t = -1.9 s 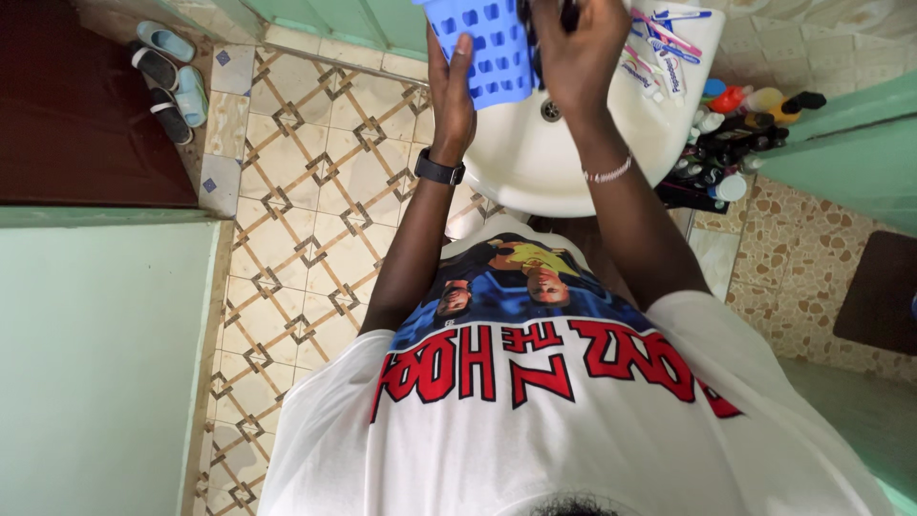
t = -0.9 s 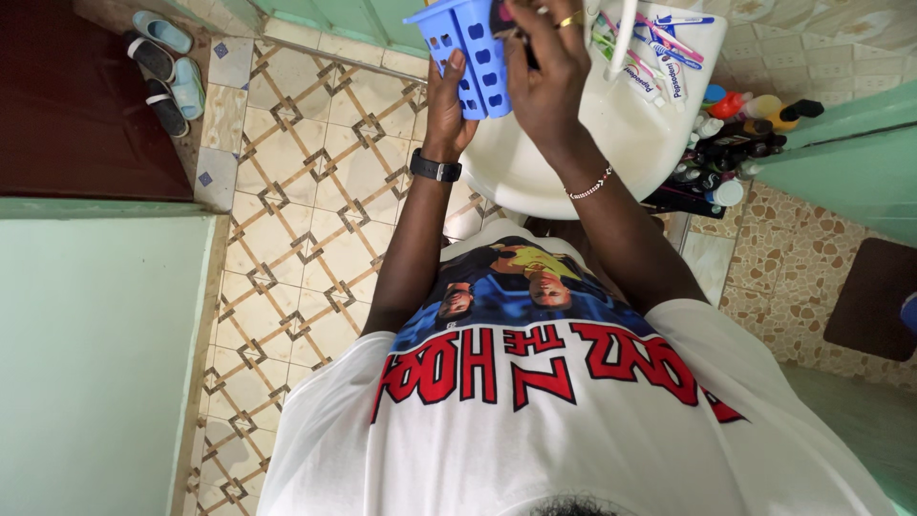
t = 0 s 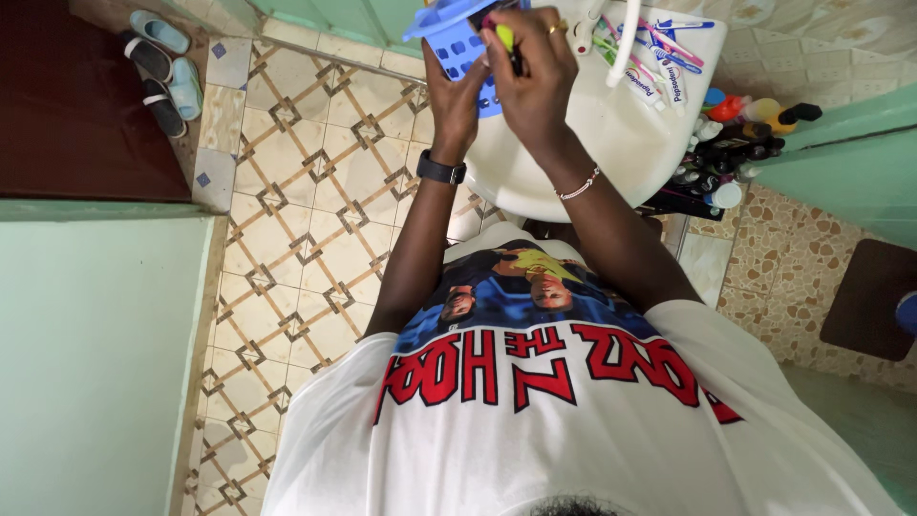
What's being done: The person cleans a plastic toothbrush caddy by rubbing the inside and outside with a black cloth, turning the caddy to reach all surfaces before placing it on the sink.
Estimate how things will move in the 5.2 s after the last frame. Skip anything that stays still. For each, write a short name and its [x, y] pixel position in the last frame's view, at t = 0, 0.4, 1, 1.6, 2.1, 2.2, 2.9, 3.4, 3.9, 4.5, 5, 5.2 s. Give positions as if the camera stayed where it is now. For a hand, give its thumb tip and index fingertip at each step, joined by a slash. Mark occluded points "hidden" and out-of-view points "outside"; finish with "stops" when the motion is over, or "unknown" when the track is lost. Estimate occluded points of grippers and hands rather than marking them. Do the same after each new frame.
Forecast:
blue plastic toothbrush caddy: [466, 46] [465, 47] [457, 53] [453, 54] [475, 58] [487, 63] [460, 46] [457, 48] [453, 49] [443, 50] [439, 50] [436, 52]
black cloth with neon yellow patch: [497, 29] [523, 88] [493, 49] [496, 36] [513, 30] [544, 22] [546, 80] [510, 61] [509, 62] [512, 69] [503, 74] [498, 76]
left hand: [486, 60]/[450, 24] [445, 58]/[458, 40] [462, 77]/[468, 45] [475, 79]/[467, 52] [466, 82]/[474, 55] [470, 84]/[478, 56] [430, 58]/[457, 34] [443, 54]/[465, 38] [449, 50]/[466, 33] [462, 48]/[453, 33] [459, 54]/[447, 39] [457, 55]/[443, 40]
right hand: [489, 33]/[500, 17] [525, 74]/[538, 47] [501, 56]/[498, 13] [505, 51]/outside [531, 48]/[512, 7] [552, 23]/outside [543, 86]/[548, 49] [516, 53]/[518, 32] [500, 49]/[512, 38] [502, 60]/[509, 39] [500, 59]/[508, 51] [497, 63]/[508, 60]

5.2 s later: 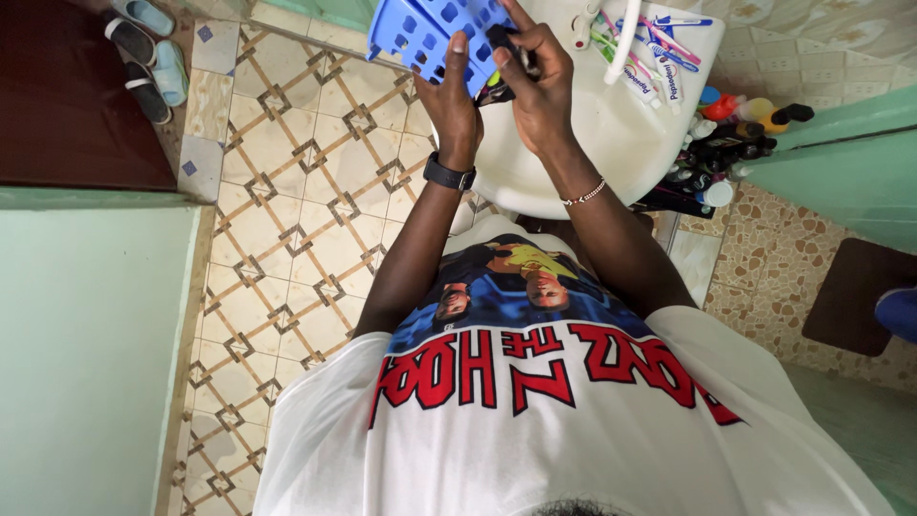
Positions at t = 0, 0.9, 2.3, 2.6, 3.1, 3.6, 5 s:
blue plastic toothbrush caddy: [437, 36] [458, 30] [514, 29] [490, 37] [490, 38] [481, 40] [454, 40]
black cloth with neon yellow patch: [502, 64] [448, 61] [562, 43] [555, 73] [545, 14] [526, 19] hidden
left hand: [459, 40]/[445, 23] [426, 30]/[467, 25] [452, 40]/[453, 7] [448, 41]/[475, 18] [465, 30]/[449, 10] [496, 29]/[460, 9] [454, 25]/[433, 17]
right hand: [502, 51]/[512, 48] [460, 81]/[453, 64] [546, 12]/outside [558, 9]/[543, 15] [547, 35]/outside [519, 21]/outside [488, 9]/outside

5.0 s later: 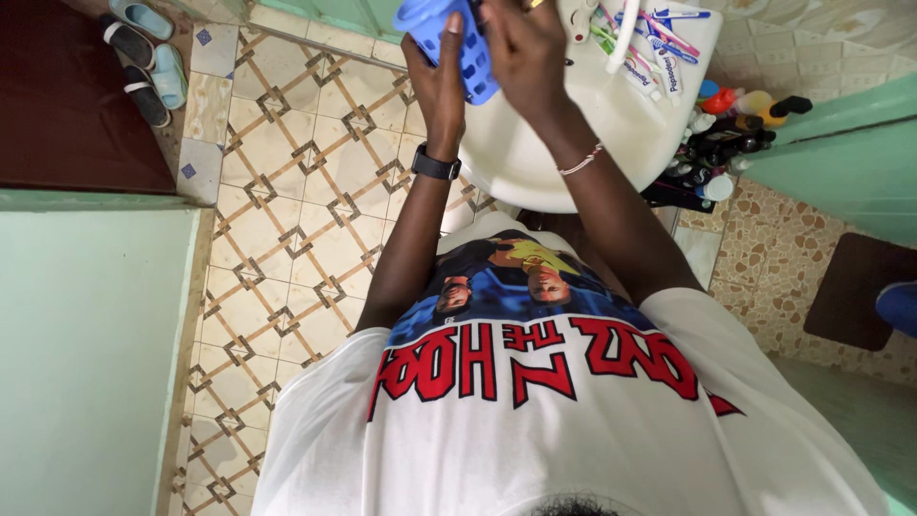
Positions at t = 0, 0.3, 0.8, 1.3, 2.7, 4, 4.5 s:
blue plastic toothbrush caddy: [451, 40] [452, 33] [470, 26] [490, 35] [510, 52] [499, 43] [504, 49]
black cloth with neon yellow patch: hidden [504, 51] [567, 48] [529, 46] hidden [601, 35] [585, 55]
left hand: [451, 25]/[430, 18] [423, 20]/[420, 21] [501, 69]/[418, 12] [515, 73]/[432, 10] [520, 94]/[453, 36] [514, 86]/[470, 46] [517, 89]/[455, 32]
right hand: [484, 8]/outside [498, 68]/[498, 55] [592, 22]/[596, 13] [519, 69]/[521, 59] unknown

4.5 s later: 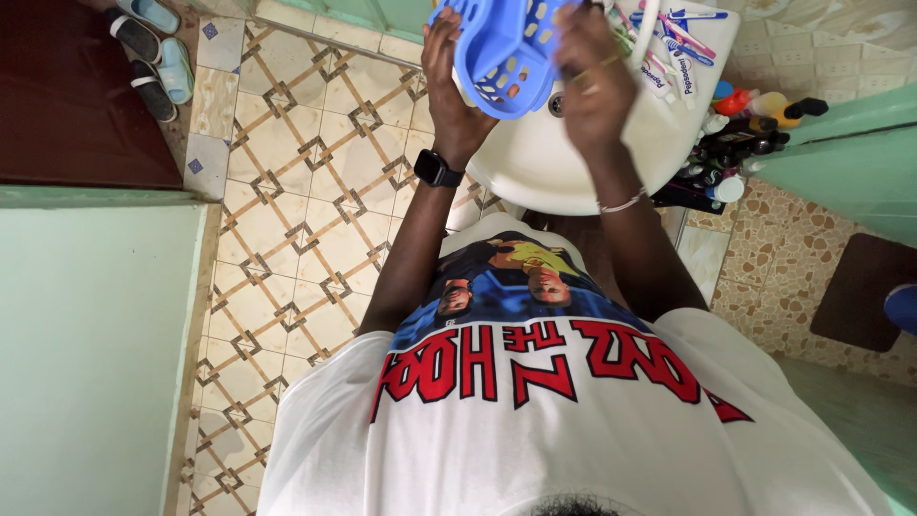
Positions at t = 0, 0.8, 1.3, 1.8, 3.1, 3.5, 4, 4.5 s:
blue plastic toothbrush caddy: [509, 47] [493, 41] [497, 36] [502, 39] [489, 54] [500, 56] [515, 52] [519, 52]
black cloth with neon yellow patch: [591, 53] [566, 86] [537, 78] [546, 110] [588, 100] [581, 90] [591, 81] [608, 72]
left hand: [521, 87]/[458, 31] [507, 76]/[450, 34] [518, 76]/[474, 41] [510, 77]/[462, 31] [507, 100]/[422, 42] [515, 101]/[431, 36] [527, 103]/[448, 32] [530, 99]/[456, 30]
right hand: [563, 55]/[563, 35] [557, 93]/[578, 64] [538, 102]/[522, 65] [547, 121]/[527, 94] [602, 77]/[602, 71] [586, 71]/[585, 76] [608, 54]/[596, 44] [625, 64]/[623, 46]

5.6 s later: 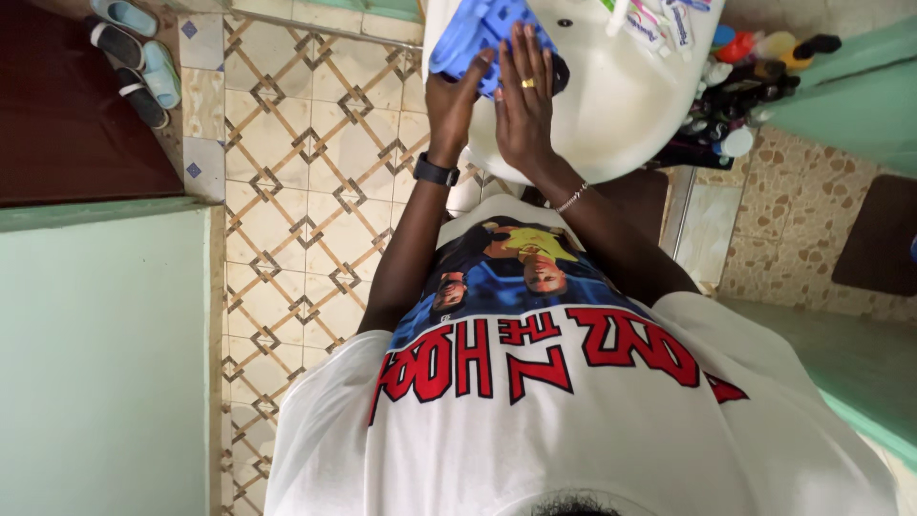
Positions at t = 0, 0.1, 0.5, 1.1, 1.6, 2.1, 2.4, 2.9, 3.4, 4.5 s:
blue plastic toothbrush caddy: [484, 43] [477, 45] [491, 57] [508, 78] [445, 27] outside outside stops
black cloth with neon yellow patch: [555, 73] [552, 81] [543, 107] [532, 138] [537, 126] [557, 133] [596, 102] hidden hidden hidden
bunch of colorful toothbrushes: [679, 3] [679, 3] [679, 3] [679, 3] [679, 3] [679, 3] [679, 3] [679, 3] outside outside
left hand: [483, 57]/[474, 44] [475, 61]/[473, 52] [472, 78]/[472, 70] [443, 100]/[454, 99] [428, 54]/[429, 67] [408, 4]/[417, 19] [414, 18]/[427, 31] [519, 99]/[521, 104] [559, 97]/[559, 104] [572, 51]/[576, 64]
right hand: [502, 86]/[509, 39] [499, 81]/[502, 36] [527, 56]/[520, 43] [548, 82]/[516, 91] [537, 100]/[533, 108] [546, 109]/[542, 122] [583, 88]/[581, 104] [625, 23]/[633, 14] [619, 50]/[633, 40] [601, 33]/[613, 25]

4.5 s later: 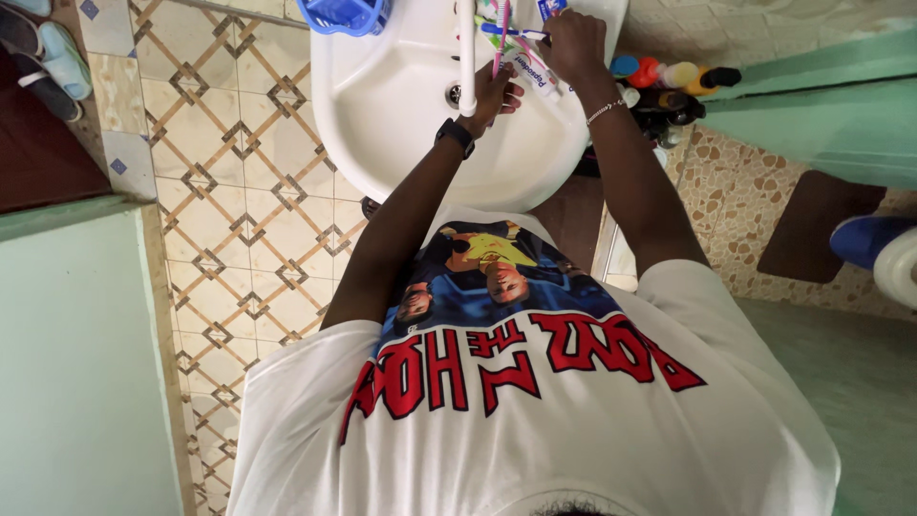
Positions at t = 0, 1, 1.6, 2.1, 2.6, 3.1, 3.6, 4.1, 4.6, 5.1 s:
black cloth with neon yellow patch: hidden hidden [454, 169] [451, 137] [461, 142] [459, 139] [459, 138] [460, 141] [486, 122] hidden
bunch of colorful toothbrushes: [504, 36] [493, 65] [431, 152] [333, 73] outside outside outside outside stops
left hand: [508, 66]/[513, 78] [510, 85]/[507, 95] [459, 140]/[468, 139] [362, 36]/[365, 42] outside outside outside outside outside [363, 72]/[367, 66]
right hand: [536, 46]/[547, 39] [487, 129]/[499, 109] [442, 188]/[444, 178] [424, 139]/[435, 122] [436, 143]/[442, 136] [436, 139]/[442, 136] [434, 138]/[439, 137] [436, 141]/[442, 141] [481, 118]/[482, 109] [529, 85]/[542, 56]

